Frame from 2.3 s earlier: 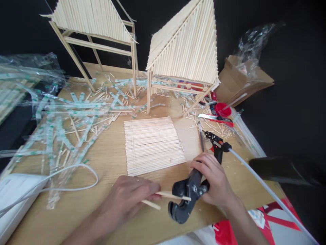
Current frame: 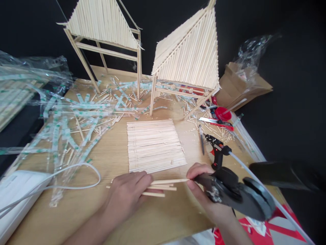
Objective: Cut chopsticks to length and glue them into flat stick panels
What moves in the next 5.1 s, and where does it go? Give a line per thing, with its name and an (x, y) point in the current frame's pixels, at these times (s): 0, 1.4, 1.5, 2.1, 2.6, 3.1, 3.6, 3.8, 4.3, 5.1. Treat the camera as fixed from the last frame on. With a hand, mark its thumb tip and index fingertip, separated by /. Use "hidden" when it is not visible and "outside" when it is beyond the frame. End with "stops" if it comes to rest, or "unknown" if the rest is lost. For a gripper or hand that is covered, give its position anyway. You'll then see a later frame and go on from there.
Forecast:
black pipe cutter: (232, 192) (184, 162) (176, 161) (191, 148) (176, 173) (179, 181) (180, 201) (181, 202) (184, 200) (180, 206)
bundle of wooden chopsticks: (154, 187) (130, 181) (130, 181) (135, 176) (133, 187) (134, 185) (149, 210) (150, 209) (152, 212) (151, 214)
left hand: (156, 187)/(150, 186) (142, 181)/(144, 186) (142, 180)/(146, 183) (141, 173)/(152, 185) (139, 169)/(150, 187) (143, 182)/(151, 174) (150, 205)/(163, 190) (152, 203)/(165, 189) (148, 198)/(162, 189) (150, 199)/(162, 191)
right hand: (188, 180)/(191, 181) (136, 177)/(142, 177) (136, 178)/(140, 177) (161, 162)/(163, 159) (186, 180)/(180, 167) (190, 182)/(182, 168) (183, 175)/(180, 168) (183, 175)/(180, 168) (187, 176)/(183, 165) (181, 181)/(177, 171)

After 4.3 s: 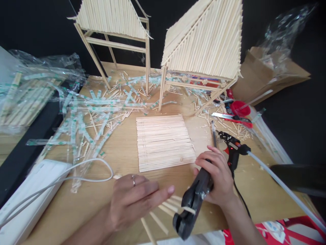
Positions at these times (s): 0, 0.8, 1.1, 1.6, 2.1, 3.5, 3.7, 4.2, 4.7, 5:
black pipe cutter: (195, 199) (190, 205) (190, 205) (190, 204) (185, 179) (197, 157) (198, 154) (210, 158) (193, 198) (195, 201)
bundle of wooden chopsticks: (162, 209) (162, 211) (162, 211) (160, 209) (154, 194) (161, 171) (160, 170) (156, 170) (159, 200) (158, 200)
left hand: (158, 195)/(173, 187) (160, 195)/(173, 189) (159, 196)/(174, 189) (159, 204)/(174, 188) (161, 187)/(171, 188) (164, 176)/(164, 175) (164, 174)/(162, 179) (163, 172)/(165, 182) (166, 198)/(174, 207) (167, 196)/(172, 208)
right hand: (198, 174)/(195, 164) (192, 179)/(188, 169) (192, 179)/(189, 169) (190, 175)/(191, 170) (193, 169)/(190, 167) (175, 166)/(177, 169) (177, 164)/(179, 168) (195, 167)/(193, 159) (198, 174)/(192, 164) (196, 175)/(191, 166)

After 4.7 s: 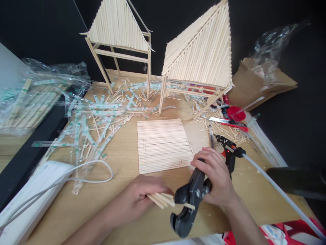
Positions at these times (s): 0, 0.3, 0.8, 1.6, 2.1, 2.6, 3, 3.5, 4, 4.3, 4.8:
black pipe cutter: (192, 198) (193, 201) (192, 201) (192, 200) (190, 199) (192, 199) (191, 199) (190, 198) (190, 197) (191, 195) (180, 165)
bundle of wooden chopsticks: (158, 199) (158, 199) (158, 199) (157, 198) (156, 197) (156, 197) (156, 197) (156, 196) (156, 196) (158, 196) (155, 170)
left hand: (166, 196)/(173, 206) (167, 195)/(171, 208) (164, 197)/(167, 207) (165, 197)/(165, 209) (167, 197)/(162, 211) (168, 197)/(164, 210) (167, 196)/(164, 210) (167, 196)/(163, 209) (168, 194)/(164, 209) (169, 195)/(165, 207) (165, 171)/(165, 179)
right hand: (196, 176)/(190, 165) (194, 177)/(189, 167) (193, 177)/(188, 168) (192, 172)/(191, 168) (191, 172)/(189, 167) (192, 173)/(190, 167) (191, 173)/(189, 166) (190, 177)/(188, 165) (192, 174)/(189, 167) (191, 172)/(190, 169) (188, 165)/(184, 161)

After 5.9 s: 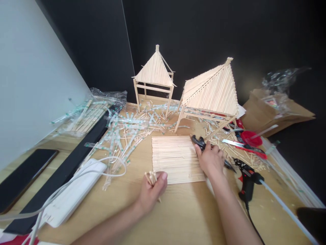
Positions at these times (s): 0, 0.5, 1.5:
bundle of wooden chopsticks: (152, 181) (167, 192) (179, 205)
left hand: (166, 173)/(160, 192) (179, 194)/(174, 202) (186, 208)/(192, 209)
right hand: (198, 146)/(209, 142) (162, 203)/(158, 178) (170, 209)/(161, 202)

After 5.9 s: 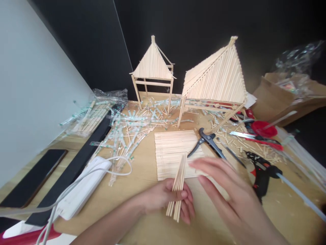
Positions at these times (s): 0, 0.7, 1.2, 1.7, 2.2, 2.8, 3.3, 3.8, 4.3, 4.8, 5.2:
bundle of wooden chopsticks: (178, 189) (194, 191) (204, 195) (206, 195) (206, 194) (204, 195) (206, 194) (206, 198) (207, 192) stops
left hand: (190, 195)/(192, 204) (190, 199)/(196, 183) (201, 228)/(206, 198) (202, 232)/(207, 199) (202, 226)/(207, 199) (196, 219)/(201, 194) (193, 210)/(202, 194) (182, 202)/(204, 199) (185, 197)/(203, 190) (197, 209)/(204, 192) (197, 207)/(204, 191)
right hand: (198, 177)/(187, 161) (208, 181)/(207, 187) (217, 187)/(215, 191) (254, 198)/(243, 184) (223, 206)/(213, 195) (228, 205)/(216, 194) (237, 202)/(228, 190) (229, 209)/(218, 196) (233, 205)/(224, 190) (238, 207)/(231, 197) (243, 207)/(237, 197)

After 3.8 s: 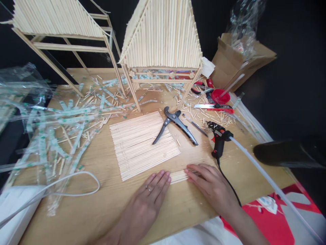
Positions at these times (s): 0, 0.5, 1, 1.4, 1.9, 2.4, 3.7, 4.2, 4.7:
bundle of wooden chopsticks: (175, 177) (176, 171) (178, 170) (178, 170) (178, 171) (177, 170) stops
single wooden chopstick: hidden hidden hidden hidden hidden hidden (179, 188) (184, 200) (249, 177)
left hand: (152, 193)/(172, 181) (155, 185)/(172, 172) (168, 190)/(172, 173) (167, 190)/(172, 173) (159, 184)/(164, 175) (160, 186)/(166, 173) (164, 188)/(166, 184) (167, 196)/(169, 189) (165, 188)/(171, 173)
right hand: (194, 180)/(185, 172) (198, 174)/(190, 165) (201, 175)/(196, 168) (205, 174)/(200, 167) (216, 150)/(224, 144) (220, 164)/(223, 163) (192, 193)/(191, 190) (210, 206)/(203, 209) (258, 189)/(264, 196)

